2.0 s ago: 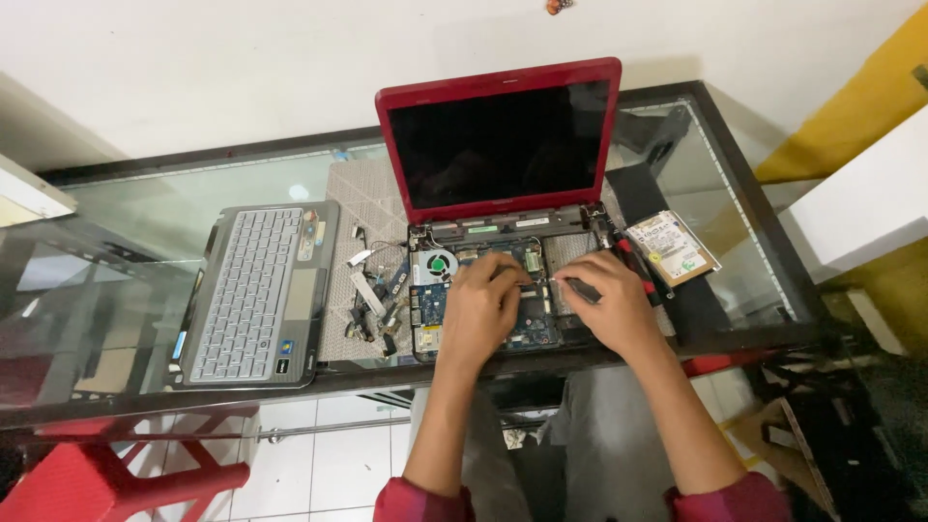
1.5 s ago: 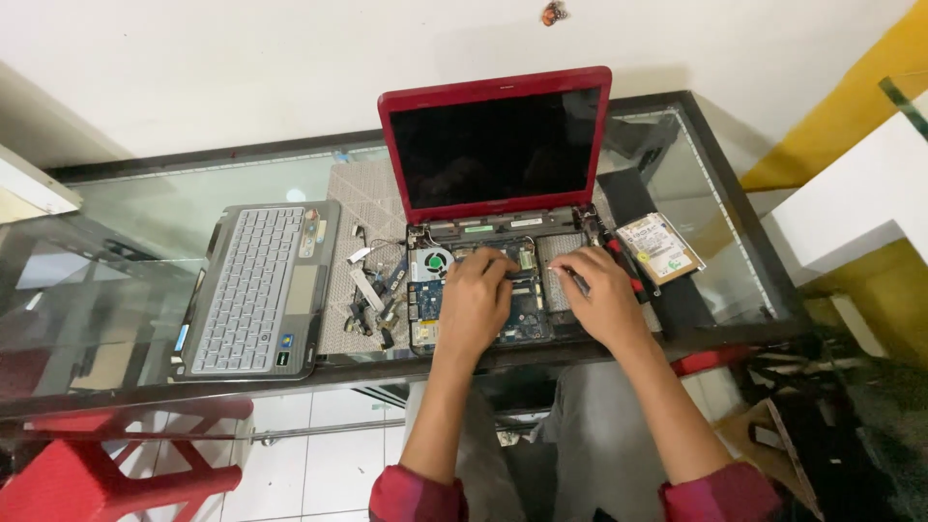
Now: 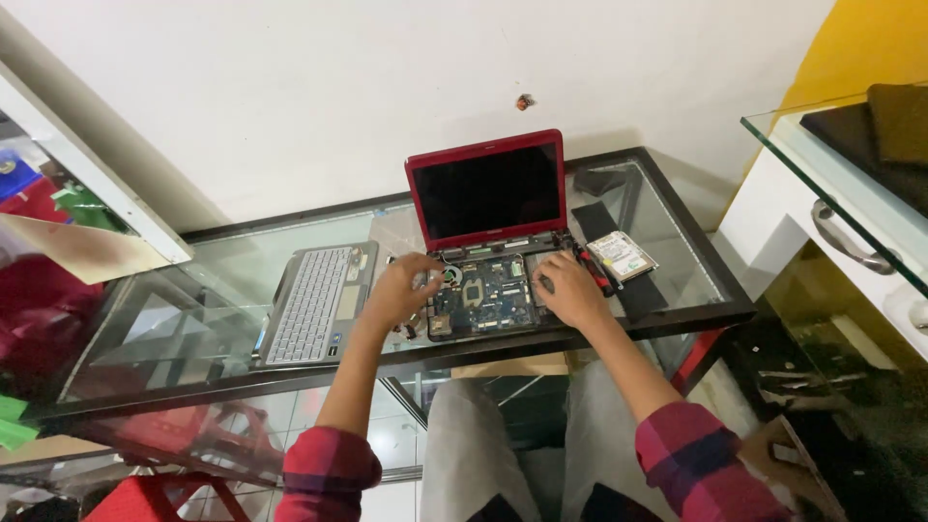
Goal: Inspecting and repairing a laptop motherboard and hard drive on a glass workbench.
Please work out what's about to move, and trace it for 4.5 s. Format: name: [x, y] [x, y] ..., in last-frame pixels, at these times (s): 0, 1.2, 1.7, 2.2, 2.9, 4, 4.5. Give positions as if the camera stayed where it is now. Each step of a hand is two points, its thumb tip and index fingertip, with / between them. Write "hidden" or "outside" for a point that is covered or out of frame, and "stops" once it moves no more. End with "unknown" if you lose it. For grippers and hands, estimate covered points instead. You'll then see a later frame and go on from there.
thin black cable with connectors: hidden hidden hidden [398, 273] [400, 257] [456, 255] [481, 261]
left hand: [444, 281]/[445, 271] [433, 259]/[425, 255] [435, 207]/[420, 183] [383, 267]/[375, 267] [399, 253]/[396, 250] [455, 257]/[443, 254] [472, 261]/[461, 258]
right hand: [539, 282]/[538, 281] [536, 281]/[534, 281] [538, 282]/[535, 280] [532, 281]/[531, 281] [535, 281]/[533, 280] [541, 278]/[529, 246] [511, 274]/[504, 264]

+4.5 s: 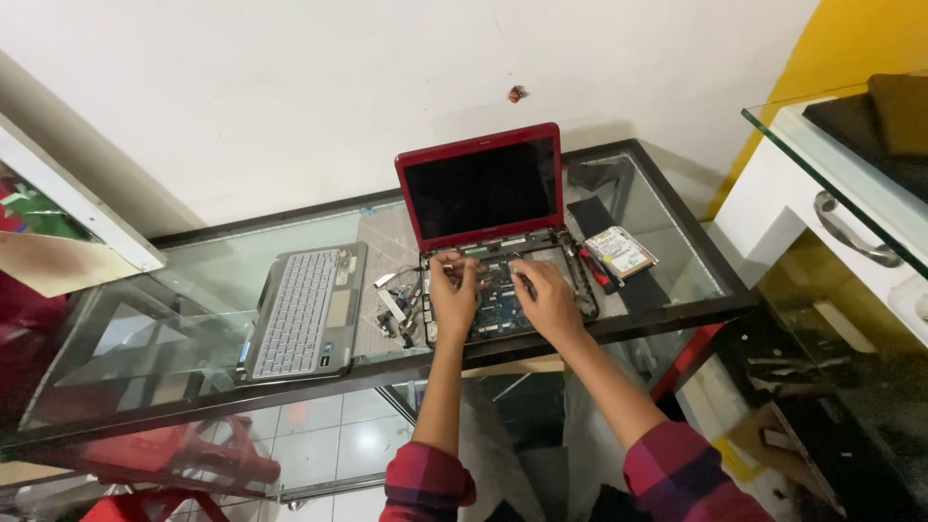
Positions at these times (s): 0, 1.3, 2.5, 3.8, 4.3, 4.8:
thin black cable with connectors: [481, 261] [499, 258] [511, 277] [512, 273] [514, 261] [513, 259]
left hand: [472, 261]/[461, 259] [487, 260]/[473, 255] [512, 279]/[510, 278] [507, 280]/[501, 271] [505, 280]/[503, 272] [500, 279]/[498, 270]
right hand: [514, 274]/[507, 264] [524, 262]/[523, 256] [513, 278]/[521, 276] [521, 274]/[519, 273] [528, 268]/[534, 253] [520, 268]/[525, 263]

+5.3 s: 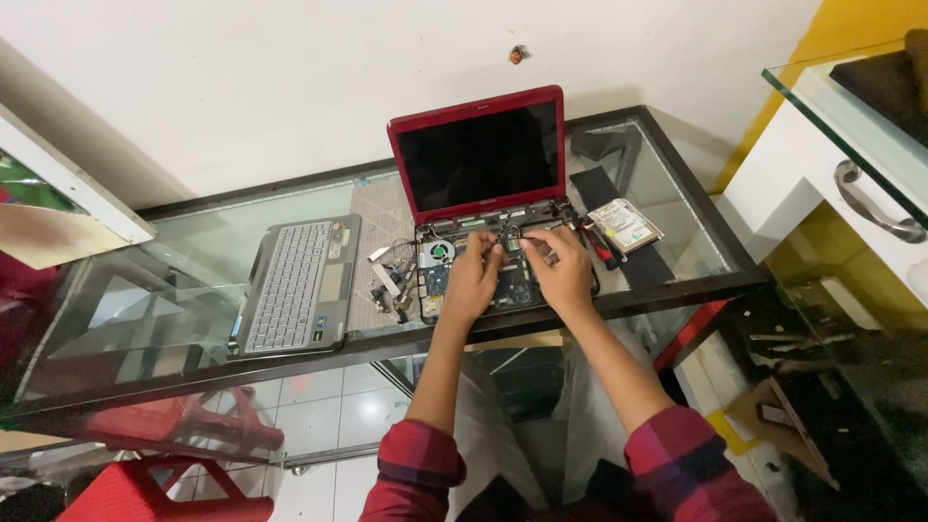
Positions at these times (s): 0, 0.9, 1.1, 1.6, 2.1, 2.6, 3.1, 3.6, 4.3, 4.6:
thin black cable with connectors: [515, 231] [517, 227] [517, 227] [514, 225] [507, 227] [505, 226] [511, 259] stops
right hand: [525, 238]/[527, 234] [552, 242]/[576, 194] [554, 243]/[583, 199] [551, 242]/[546, 221] [532, 237]/[527, 229] [527, 237]/[525, 233] [536, 238]/[536, 231] [536, 240]/[544, 214] [525, 251]/[521, 226] [533, 245]/[533, 213]

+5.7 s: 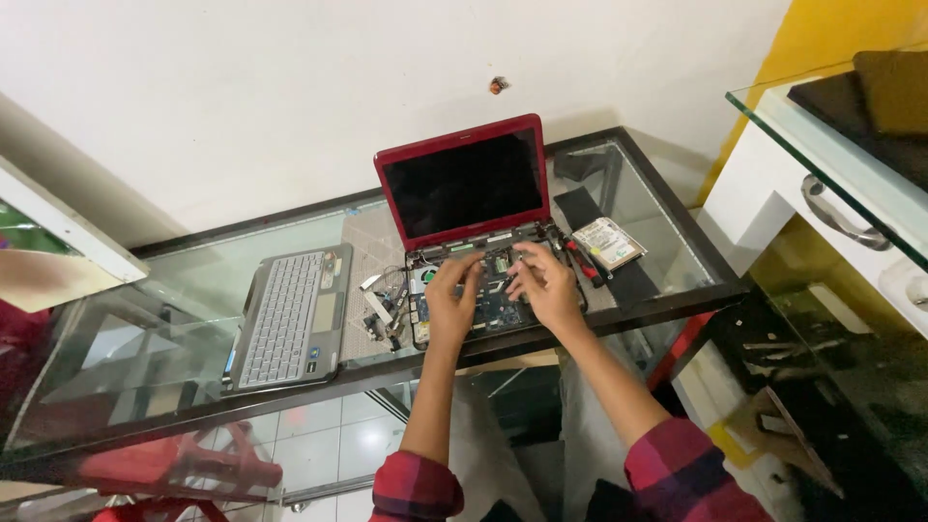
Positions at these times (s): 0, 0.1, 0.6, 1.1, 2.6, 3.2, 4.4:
thin black cable with connectors: [492, 254] [492, 256] [382, 246] [373, 259] stops
short cable with small circuit board: hidden hidden hidden hidden [385, 328] [401, 320] [479, 284]
left hand: [475, 262]/[484, 255] [479, 264]/[489, 257] [383, 257]/[387, 247] [365, 292]/[365, 295] [388, 338]/[381, 336] [403, 325]/[399, 323] [473, 292]/[475, 294]
right hand: [520, 264]/[513, 246] [523, 264]/[521, 242] [526, 268]/[521, 246] [525, 268]/[510, 267] [524, 270]/[512, 272] [524, 270]/[511, 269] [484, 300]/[486, 259]

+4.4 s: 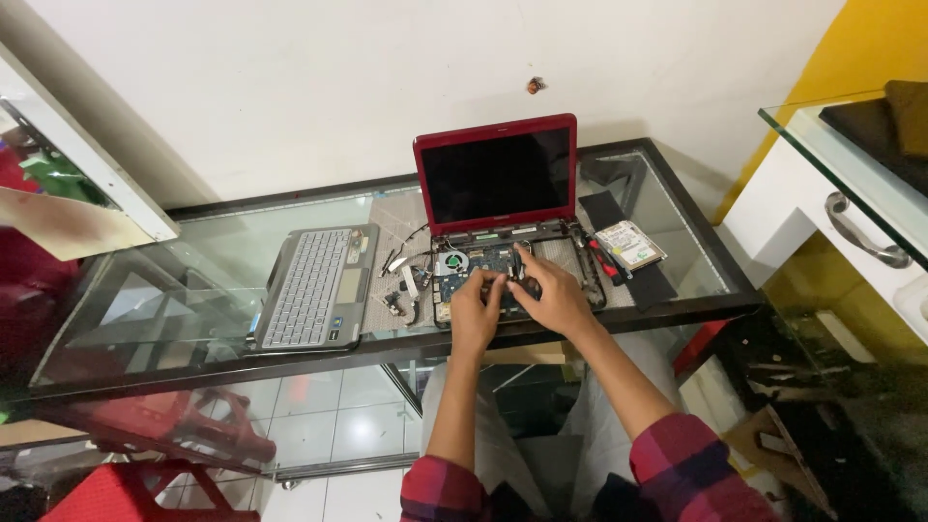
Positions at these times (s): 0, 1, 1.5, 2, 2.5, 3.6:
right hand: [512, 285]/[518, 247] [522, 276]/[516, 248] [516, 280]/[510, 268] [517, 280]/[520, 283] [517, 280]/[519, 286] [515, 283]/[525, 298]

